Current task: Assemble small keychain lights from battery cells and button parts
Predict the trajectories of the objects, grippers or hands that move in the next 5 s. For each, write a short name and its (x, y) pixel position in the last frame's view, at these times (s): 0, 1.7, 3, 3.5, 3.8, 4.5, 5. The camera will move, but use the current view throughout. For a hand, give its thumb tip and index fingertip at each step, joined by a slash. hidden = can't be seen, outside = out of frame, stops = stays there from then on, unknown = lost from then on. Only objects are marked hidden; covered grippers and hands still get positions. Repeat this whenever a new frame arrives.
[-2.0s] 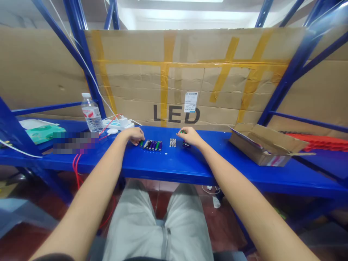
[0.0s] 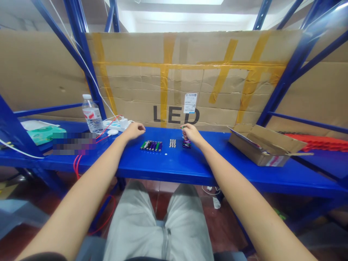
left hand: (144, 131)/(146, 131) (142, 136)/(145, 137) (157, 137)/(160, 138) (161, 145)/(161, 145) (161, 144)/(162, 145) (158, 139)/(162, 142) (159, 138)/(161, 143)
right hand: (181, 130)/(180, 128) (197, 139)/(194, 138) (194, 140)/(192, 141) stops

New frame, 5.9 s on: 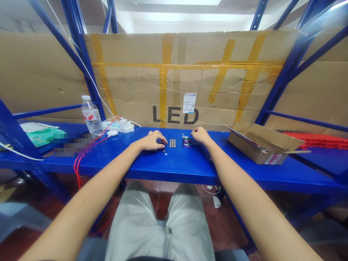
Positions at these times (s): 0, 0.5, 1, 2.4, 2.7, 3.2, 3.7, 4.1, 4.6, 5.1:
purple keychain light body: (163, 147) (170, 145) (182, 130) (179, 142) (179, 142) (178, 142) (177, 142) (175, 139) stops
left hand: (165, 147)/(167, 145) (167, 143)/(169, 143) (170, 137)/(174, 136) (168, 147)/(168, 149) (167, 147)/(169, 148) (167, 148)/(167, 150) (168, 145)/(169, 145) (172, 140)/(175, 139) stops
right hand: (192, 135)/(191, 136) (188, 130)/(186, 133) (182, 132)/(181, 134) (179, 144)/(178, 142) (178, 145)/(177, 142) (179, 145)/(178, 142) (179, 145)/(175, 144) (179, 143)/(174, 141) stops

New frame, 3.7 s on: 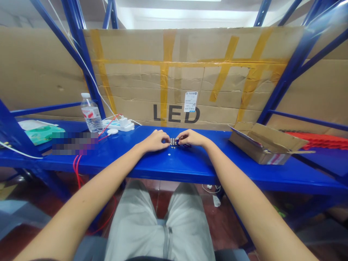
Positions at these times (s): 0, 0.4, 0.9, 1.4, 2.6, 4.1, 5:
purple keychain light body: (178, 141) (176, 138) (176, 139) (176, 138) (178, 132) (176, 135) (177, 135)
left hand: (169, 144)/(170, 144) (173, 139)/(175, 138) stops
right hand: (180, 144)/(176, 143) (180, 142)/(175, 140) (178, 142)/(174, 140) (178, 142)/(175, 139) (177, 134)/(177, 128) (178, 140)/(176, 135) (177, 130)/(178, 134)

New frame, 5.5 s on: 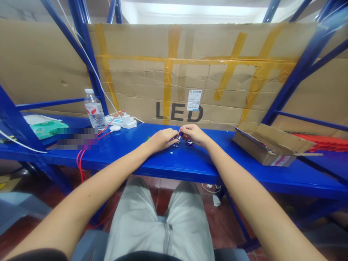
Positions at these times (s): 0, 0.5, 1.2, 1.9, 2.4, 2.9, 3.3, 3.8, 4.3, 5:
right hand: (180, 128)/(181, 134) (179, 127)/(183, 134) (179, 128)/(182, 133) (180, 128)/(181, 132) (180, 127)/(182, 130) (180, 127)/(182, 131) (181, 129)/(182, 132) (185, 130)/(184, 129) (183, 135)/(178, 130) (181, 143)/(180, 138)

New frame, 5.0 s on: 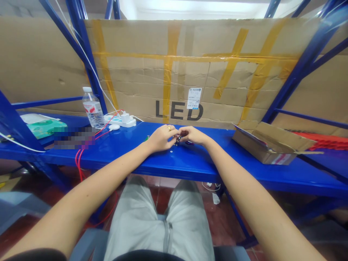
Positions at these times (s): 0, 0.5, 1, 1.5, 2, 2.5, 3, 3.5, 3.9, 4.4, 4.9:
purple keychain light body: (179, 136) (180, 136) (180, 137) (182, 138) (181, 142) (180, 141) (182, 144) (180, 142) (180, 143) (180, 137) (180, 137)
left hand: (176, 136)/(179, 136) (177, 139)/(180, 138) (177, 137)/(176, 136) (174, 143)/(175, 145) (174, 145)/(174, 146) (173, 145)/(174, 146) (171, 146)/(171, 147) (171, 142)/(173, 143) (172, 135)/(175, 134) (178, 137)/(181, 137) (178, 138)/(181, 138)
right hand: (181, 142)/(179, 137) (182, 142)/(180, 138) (181, 142)/(180, 137) (183, 143)/(181, 140) (182, 150)/(177, 147) (182, 148)/(177, 145) (181, 152)/(176, 150) (181, 149)/(176, 146) (180, 149)/(176, 147) (182, 142)/(179, 141) (181, 143)/(179, 142)

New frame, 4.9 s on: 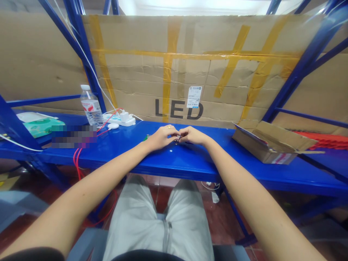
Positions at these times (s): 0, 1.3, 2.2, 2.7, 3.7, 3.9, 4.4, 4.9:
left hand: (178, 137)/(180, 137) (172, 144)/(174, 144) (171, 144)/(173, 145) (175, 134)/(177, 133) (166, 135)/(165, 135) (167, 136)/(165, 138) (169, 142)/(170, 143) (170, 133)/(175, 133)

